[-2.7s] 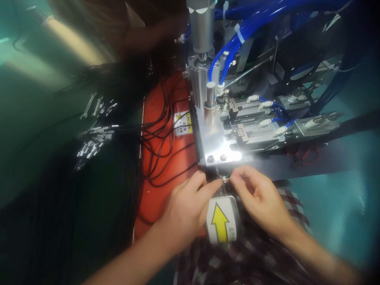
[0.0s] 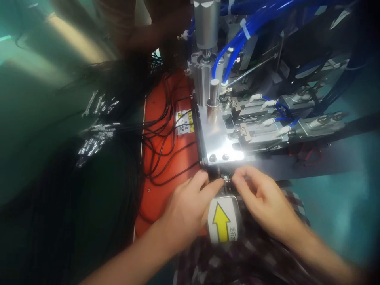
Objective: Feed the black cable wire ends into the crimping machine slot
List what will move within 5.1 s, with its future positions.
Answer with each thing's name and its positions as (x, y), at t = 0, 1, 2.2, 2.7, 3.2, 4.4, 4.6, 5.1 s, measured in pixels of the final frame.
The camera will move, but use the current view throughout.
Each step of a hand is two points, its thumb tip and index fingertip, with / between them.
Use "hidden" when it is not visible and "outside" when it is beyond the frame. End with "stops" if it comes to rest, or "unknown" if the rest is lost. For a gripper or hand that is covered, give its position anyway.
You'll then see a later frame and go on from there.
right hand: (234, 176)/(234, 184) (234, 176)/(232, 178) (234, 178)/(233, 184) (235, 177)/(235, 185) (234, 176)/(236, 188) (233, 176)/(232, 184) (232, 175)/(232, 185) (226, 178)/(224, 180)

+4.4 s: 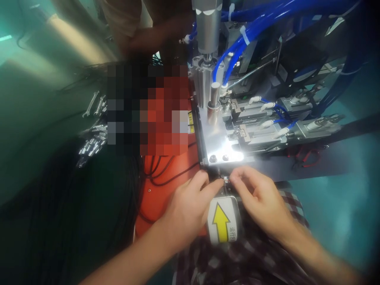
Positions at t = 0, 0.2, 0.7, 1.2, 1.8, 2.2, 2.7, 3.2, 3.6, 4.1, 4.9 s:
black cable with stripped wire ends: (225, 180) (225, 180) (219, 179) (221, 180) (225, 180) (226, 179) (221, 180) (220, 180) (220, 179) (218, 179) (195, 184)
left hand: (213, 191)/(223, 184) (211, 192)/(223, 184) (212, 193)/(221, 187) (209, 191)/(220, 185) (214, 193)/(225, 182) (213, 193)/(225, 179) (211, 189)/(223, 184) (207, 190)/(223, 182) (205, 188)/(220, 182) (207, 188)/(218, 184) (181, 195)/(190, 192)
right hand: (233, 177)/(232, 184) (232, 175)/(232, 186) (226, 178)/(224, 180) (233, 176)/(230, 183) (232, 175)/(233, 185) (236, 169)/(237, 186) (233, 175)/(235, 188) (234, 172)/(235, 189) (234, 176)/(233, 187) (232, 175)/(233, 188) (232, 176)/(236, 189)

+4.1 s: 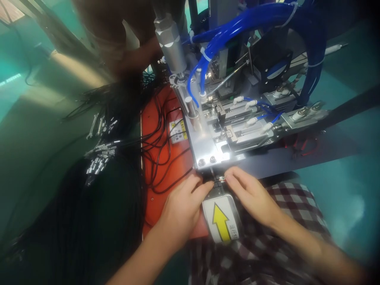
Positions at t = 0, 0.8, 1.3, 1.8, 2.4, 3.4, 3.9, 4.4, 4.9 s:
black cable with stripped wire ends: (215, 180) (194, 188) (193, 189) (193, 187) (192, 187) (188, 168) (188, 169) (188, 169) hidden
left hand: (201, 191)/(213, 185) (179, 200)/(187, 196) (174, 210)/(185, 191) (172, 209)/(186, 189) (172, 210)/(183, 191) (171, 193)/(184, 180) (184, 194)/(182, 176) (137, 226)/(154, 204) outside/(100, 277)
right hand: (226, 175)/(228, 187) (226, 176)/(231, 188) (226, 176)/(231, 188) (228, 173)/(232, 188) (263, 192)/(268, 209) (244, 271)/(258, 279) unknown

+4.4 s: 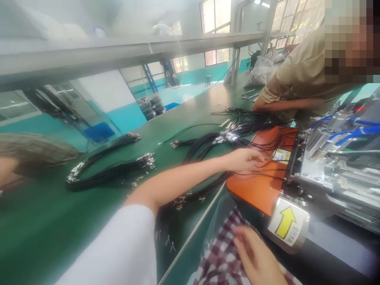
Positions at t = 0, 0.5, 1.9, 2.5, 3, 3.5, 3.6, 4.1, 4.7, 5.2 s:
left hand: (253, 165)/(264, 166) (212, 169)/(217, 170) (299, 198)/(296, 204) (300, 197)/(297, 203) (297, 202)/(297, 208) (299, 201)/(301, 207) (299, 200)/(299, 203) (300, 196)/(294, 197) (302, 200)/(297, 201) (299, 201)/(295, 201)

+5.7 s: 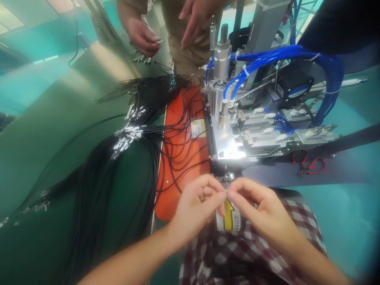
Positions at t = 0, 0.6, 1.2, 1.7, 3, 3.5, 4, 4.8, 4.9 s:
left hand: (230, 194)/(223, 197) (229, 190)/(221, 196) (227, 191)/(221, 198) (224, 189)/(220, 195) (225, 190)/(221, 197) (221, 185)/(218, 192) (224, 189)/(219, 195) stops
right hand: (228, 191)/(231, 202) (231, 190)/(232, 201) (231, 189)/(231, 199) (227, 192)/(229, 202) (233, 189)/(232, 200) (226, 191)/(227, 196) stops

